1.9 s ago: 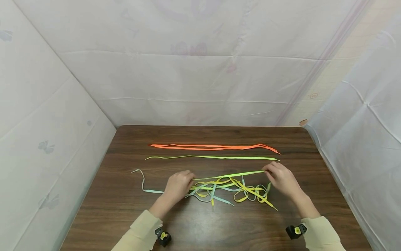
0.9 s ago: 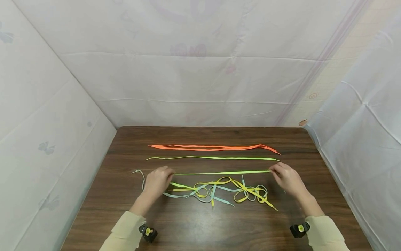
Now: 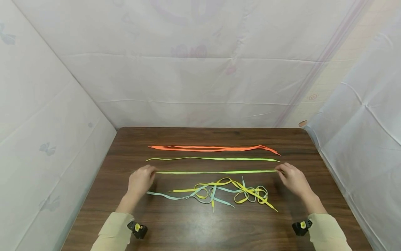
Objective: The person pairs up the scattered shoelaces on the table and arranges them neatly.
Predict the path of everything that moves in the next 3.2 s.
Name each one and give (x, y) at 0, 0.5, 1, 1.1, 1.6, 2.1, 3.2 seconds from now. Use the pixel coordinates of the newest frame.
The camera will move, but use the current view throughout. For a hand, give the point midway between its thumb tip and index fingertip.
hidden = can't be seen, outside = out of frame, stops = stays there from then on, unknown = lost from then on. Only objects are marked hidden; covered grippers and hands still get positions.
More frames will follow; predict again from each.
neon green shoelace: (215, 172) (213, 171) (212, 168) (212, 167) (210, 165) (210, 161) (211, 161)
left hand: (150, 173) (144, 170) (137, 164) (136, 164) (135, 162) (135, 161) (138, 161)
right hand: (273, 173) (274, 172) (276, 172) (276, 171) (275, 166) (274, 161) (274, 162)

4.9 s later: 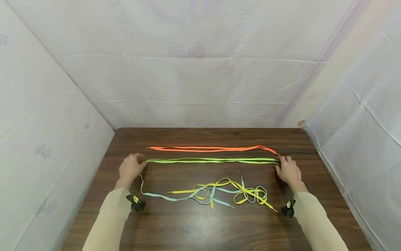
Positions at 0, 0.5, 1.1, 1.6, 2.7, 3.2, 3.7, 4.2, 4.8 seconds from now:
light blue shoelace: (187, 198) (187, 198) (187, 198) (187, 198) (186, 199) (187, 198) (188, 195) (192, 190) (196, 187)
left hand: (138, 160) (143, 165) (147, 176) (146, 190) (139, 200) (140, 194) (137, 194) stops
right hand: (274, 162) (269, 164) (257, 168) (242, 173) (213, 192) (207, 194) (210, 193) (218, 189) (232, 185)

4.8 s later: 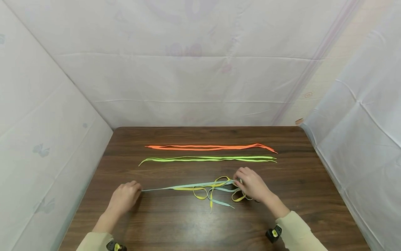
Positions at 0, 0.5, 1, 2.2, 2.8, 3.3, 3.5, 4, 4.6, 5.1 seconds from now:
light blue shoelace: (194, 185) (197, 180) (199, 176) (204, 172) (206, 169) stops
left hand: (134, 193) (132, 189) (129, 186) (130, 176) (133, 171) (135, 171) (136, 170) (136, 171) (134, 172) (133, 173)
right hand: (230, 183) (241, 176) (251, 170) (266, 169) (268, 167) (271, 167) stops

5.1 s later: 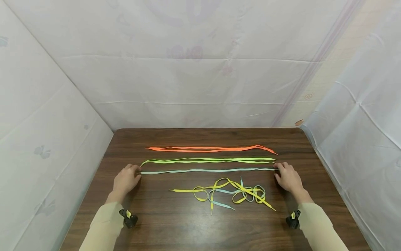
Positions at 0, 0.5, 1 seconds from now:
left hand: (134, 175) (144, 176) (167, 178)
right hand: (271, 171) (263, 176) (253, 178)

